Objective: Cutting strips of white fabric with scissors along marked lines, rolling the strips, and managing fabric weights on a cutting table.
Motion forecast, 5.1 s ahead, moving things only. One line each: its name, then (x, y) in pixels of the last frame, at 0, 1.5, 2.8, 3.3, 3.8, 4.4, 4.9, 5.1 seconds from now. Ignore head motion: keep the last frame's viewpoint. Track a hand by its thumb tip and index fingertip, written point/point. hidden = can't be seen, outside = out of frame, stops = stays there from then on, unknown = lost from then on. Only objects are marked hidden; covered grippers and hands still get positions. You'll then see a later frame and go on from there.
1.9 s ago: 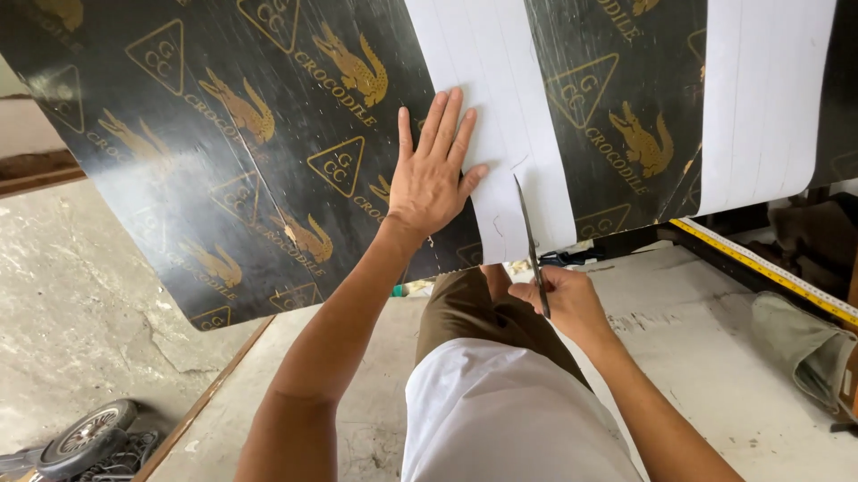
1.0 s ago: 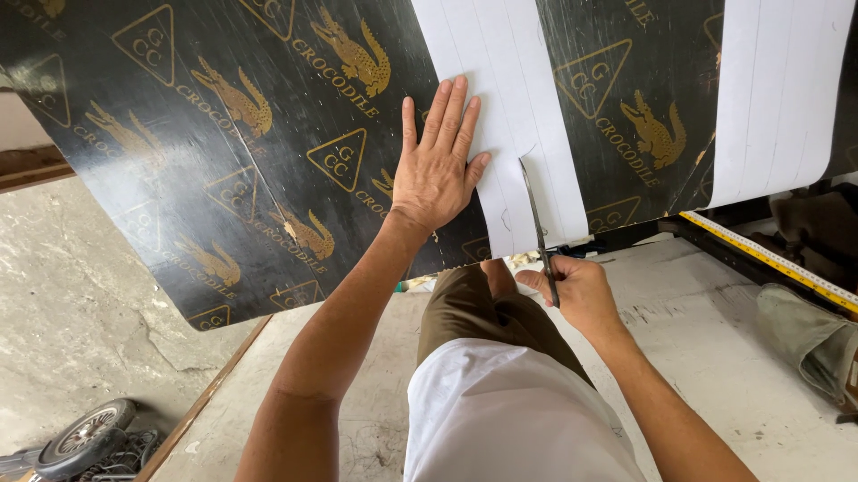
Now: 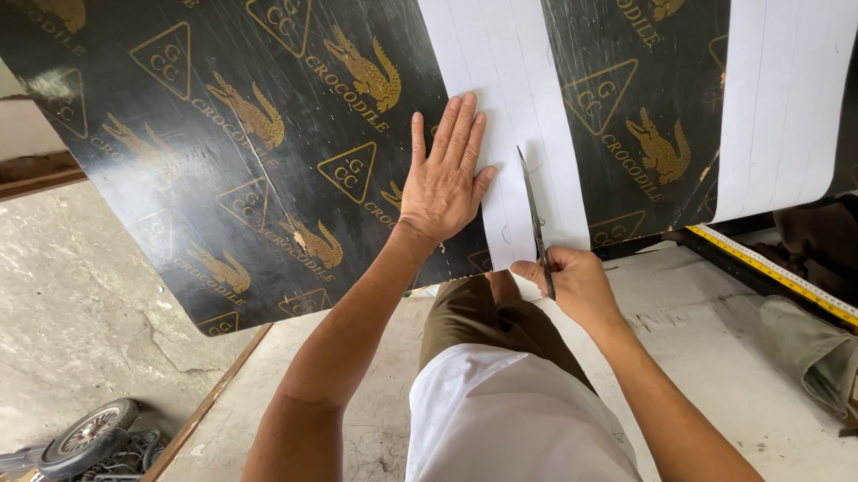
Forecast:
metal scissors: (536, 228) (528, 188) (555, 194) (556, 186) (551, 177) (546, 171) (540, 162) (537, 149)
long white fabric strip: (511, 120) (503, 101) (507, 74) (507, 70) (511, 72) (505, 71) (506, 58) (504, 41)
left hand: (495, 168)/(485, 113) (494, 167)/(485, 111) (515, 155)/(491, 75) (519, 152)/(492, 76) (518, 153)/(488, 77) (517, 154)/(486, 76) (474, 38)/outside outside
right hand: (511, 264)/(539, 286) (501, 228)/(531, 251) (532, 234)/(566, 257) (532, 227)/(568, 249) (529, 223)/(566, 244) (523, 212)/(559, 236) (517, 206)/(555, 231) (514, 197)/(552, 224)

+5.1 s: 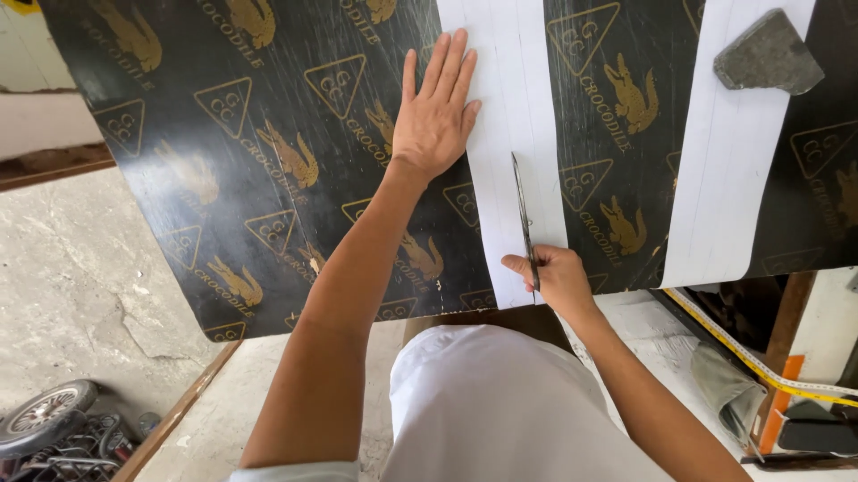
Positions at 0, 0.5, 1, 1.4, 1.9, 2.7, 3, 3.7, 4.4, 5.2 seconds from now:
metal scissors: (526, 224) (525, 204) (526, 203) (523, 186) (520, 169) (518, 152) (514, 133) (509, 112) (503, 91) (501, 52)
long white fabric strip: (509, 139) (509, 134) (510, 135) (509, 134) (508, 132) (509, 131) (507, 131) (506, 128) (504, 122) (501, 147)
left hand: (480, 99)/(475, 50) (503, 121)/(489, 51) (503, 120)/(486, 50) (502, 119)/(484, 48) (501, 118)/(483, 47) (480, 72)/(478, 36) (480, 62)/(477, 24) (481, 62)/(478, 15) stops
right hand: (504, 259)/(531, 284) (502, 242)/(527, 265) (503, 238)/(530, 263) (499, 222)/(528, 248) (494, 208)/(524, 233) (494, 192)/(526, 216) (489, 175)/(519, 198) (486, 153)/(514, 180) (481, 134)/(510, 163) (487, 98)/(504, 120)

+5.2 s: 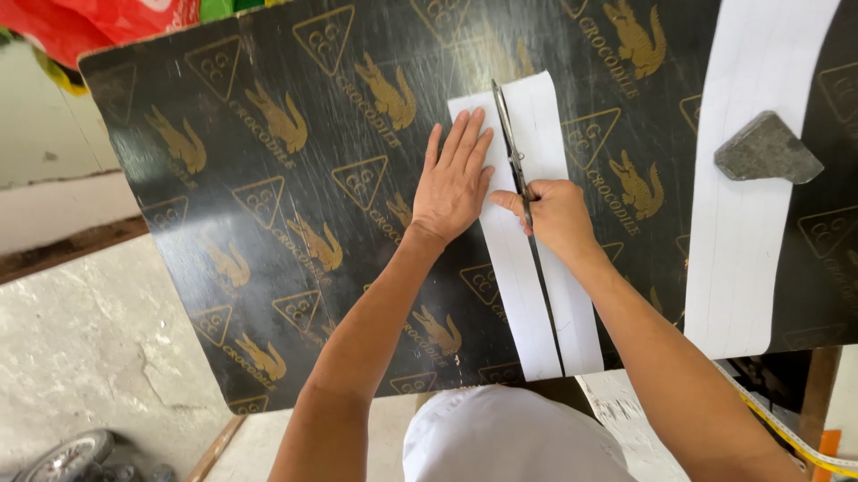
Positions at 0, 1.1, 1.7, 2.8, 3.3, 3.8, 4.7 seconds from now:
metal scissors: (513, 158) (559, 399) (481, 385) outside outside outside outside
long white fabric strip: (516, 238) (466, 228) (448, 263) (515, 401) (511, 410) (501, 428) outside
left hand: (495, 165)/(492, 125) (472, 129)/(446, 81) (475, 392)/(465, 380) outside/(549, 456) outside/(535, 462) outside/(526, 478) outside
right hand: (502, 196)/(518, 217) (541, 429)/(572, 452) (460, 406)/(485, 421) outside outside outside outside

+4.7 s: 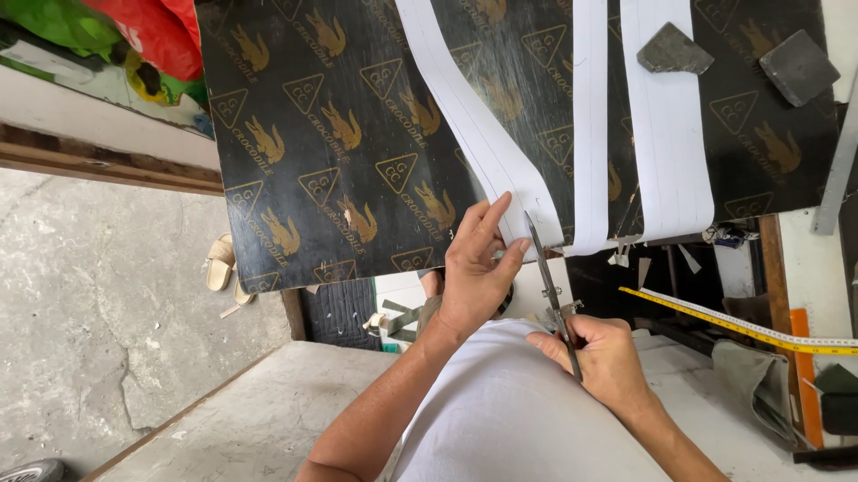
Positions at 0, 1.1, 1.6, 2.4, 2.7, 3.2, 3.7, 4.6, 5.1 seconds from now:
long white fabric strip: (476, 127) (493, 121) (489, 124) (485, 121) (492, 121) (494, 122) (492, 123) (498, 135) (514, 143)
left hand: (523, 242)/(510, 197) (536, 244)/(524, 193) (529, 242)/(515, 194) (521, 225)/(517, 197) (529, 241)/(516, 191) (533, 247)/(519, 196) (527, 224)/(513, 180) (521, 229)/(519, 196) (535, 254)/(521, 199)

